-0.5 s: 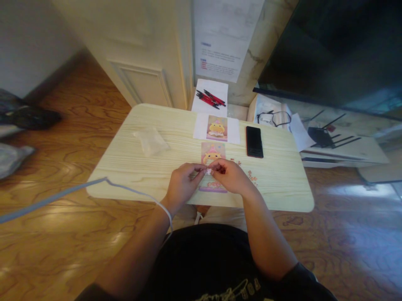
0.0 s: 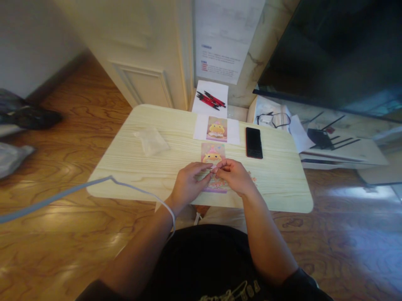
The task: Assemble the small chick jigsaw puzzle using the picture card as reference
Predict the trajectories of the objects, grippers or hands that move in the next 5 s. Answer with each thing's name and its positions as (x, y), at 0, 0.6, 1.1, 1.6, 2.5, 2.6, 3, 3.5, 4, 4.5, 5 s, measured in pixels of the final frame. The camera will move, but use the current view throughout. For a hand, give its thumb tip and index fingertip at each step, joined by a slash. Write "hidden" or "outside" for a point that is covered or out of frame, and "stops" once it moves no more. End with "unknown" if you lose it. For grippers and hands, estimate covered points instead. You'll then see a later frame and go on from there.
pink and white jigsaw piece: (214, 170) (214, 170) (212, 172) (217, 173) (210, 175) (210, 175) (211, 178) (211, 176) (220, 171) (218, 171) (221, 173)
left hand: (211, 175)/(213, 166) (211, 175)/(215, 168) (209, 176)/(210, 171) (208, 176)/(209, 171) (210, 179)/(205, 176) (210, 180)/(206, 174) (212, 183)/(210, 177) (210, 180)/(209, 176) (200, 176)/(200, 173) (200, 177)/(201, 175) (200, 178)/(201, 176)
right hand: (213, 170)/(216, 170) (215, 172)/(216, 169) (213, 173)/(213, 172) (219, 173)/(217, 171) (214, 174)/(207, 172) (215, 173)/(207, 171) (213, 172)/(210, 169) (214, 172)/(212, 168) (220, 171)/(218, 168) (220, 171)/(216, 169) (227, 173)/(216, 171)

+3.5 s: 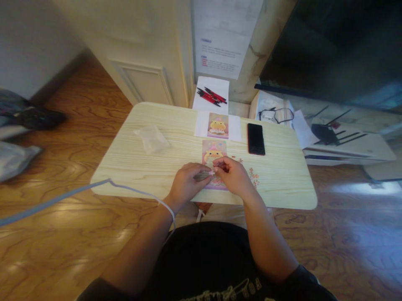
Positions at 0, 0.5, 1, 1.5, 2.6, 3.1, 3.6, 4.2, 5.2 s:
pink and white jigsaw piece: (212, 173) (221, 168) (219, 168) (223, 170) hidden (226, 169) (226, 169) (226, 169) hidden
left hand: (212, 177)/(211, 172) (201, 173)/(202, 170) (202, 174)/(203, 172) (202, 175)/(203, 173) (201, 174)/(203, 173) (212, 183)/(214, 177) (218, 188)/(223, 179) stops
right hand: (216, 169)/(213, 165) (222, 168)/(220, 165) (221, 168)/(218, 166) (229, 169)/(218, 168) (219, 177)/(216, 174) (240, 176)/(232, 173) (243, 180)/(236, 176) (243, 173)/(237, 170) (233, 169)/(228, 169)

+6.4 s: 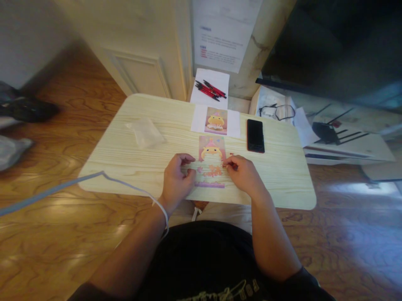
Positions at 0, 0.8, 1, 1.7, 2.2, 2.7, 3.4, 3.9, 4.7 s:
left hand: (190, 170)/(192, 161) (200, 171)/(202, 164) (200, 170)/(201, 163) (209, 177)/(213, 171) (212, 183)/(218, 173) (212, 185)/(219, 177) (213, 186)/(220, 175) (214, 188)/(221, 176) (216, 190)/(222, 178)
right hand: (231, 167)/(223, 166) (231, 168)/(223, 168) (231, 168)/(223, 167) (234, 169)/(227, 169) (252, 171)/(247, 168) (234, 156)/(230, 154) (252, 170)/(247, 167) (261, 176)/(255, 172) (255, 172)/(250, 170)

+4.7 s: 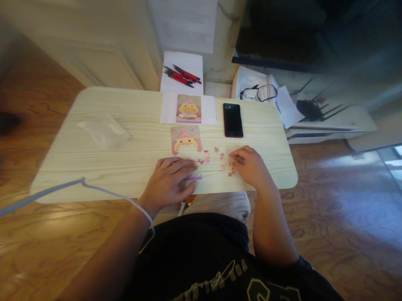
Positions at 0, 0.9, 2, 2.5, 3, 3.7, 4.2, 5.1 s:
left hand: (192, 183)/(198, 170) (178, 172)/(181, 166) (176, 178)/(186, 170) (178, 179)/(188, 167) stops
right hand: (233, 159)/(228, 157) (221, 170)/(217, 167) (202, 168)/(199, 167) (199, 167)/(197, 167) (200, 167)/(198, 168) (199, 168)/(198, 169) (198, 169)/(197, 169) (209, 165)/(207, 165)

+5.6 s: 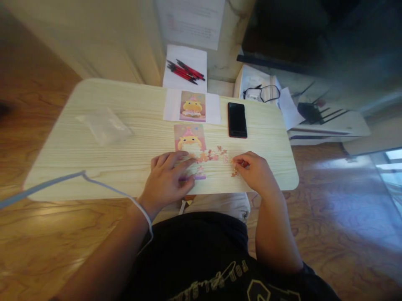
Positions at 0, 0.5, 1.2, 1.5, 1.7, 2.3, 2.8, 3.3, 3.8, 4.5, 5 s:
orange and pink jigsaw piece: (234, 175) (234, 175) (234, 175) (234, 175) (229, 178) (207, 173) stops
left hand: (191, 178)/(195, 162) (193, 178)/(194, 161) (193, 179)/(195, 162) (191, 178)/(193, 163) (179, 175)/(184, 164) (184, 181)/(187, 170) (185, 179)/(187, 167) (186, 178)/(189, 165) (198, 179)/(202, 167) (193, 177)/(195, 162) (184, 176)/(189, 164)
right hand: (237, 164)/(232, 163) (246, 160)/(238, 157) (239, 169)/(234, 167) (230, 169)/(226, 167) (230, 176)/(228, 172) (209, 171)/(212, 173) (213, 168)/(210, 158) (234, 159)/(225, 148) (236, 162)/(221, 151) (222, 162)/(216, 158) (217, 162)/(215, 160)

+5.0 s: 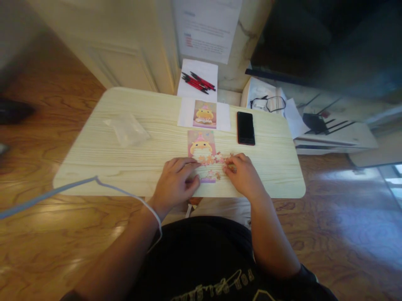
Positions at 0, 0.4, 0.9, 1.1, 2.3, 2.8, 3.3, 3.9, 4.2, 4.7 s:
yellow jigsaw piece: (225, 166) (224, 165) (213, 162) (205, 156) (203, 155) (204, 156) (205, 155) (203, 150) (200, 154) (196, 156)
left hand: (196, 178)/(201, 167) (202, 188)/(211, 173) (205, 191)/(212, 173) (205, 191)/(211, 174) (205, 191)/(209, 178) stops
right hand: (227, 167)/(225, 164) (227, 166)/(224, 166) (217, 162)/(209, 159) (206, 158)/(203, 156) (208, 157)/(201, 159) (207, 158)/(204, 160) (209, 155)/(204, 158) (208, 150)/(202, 151) (209, 155)/(199, 156) (207, 158)/(195, 158)

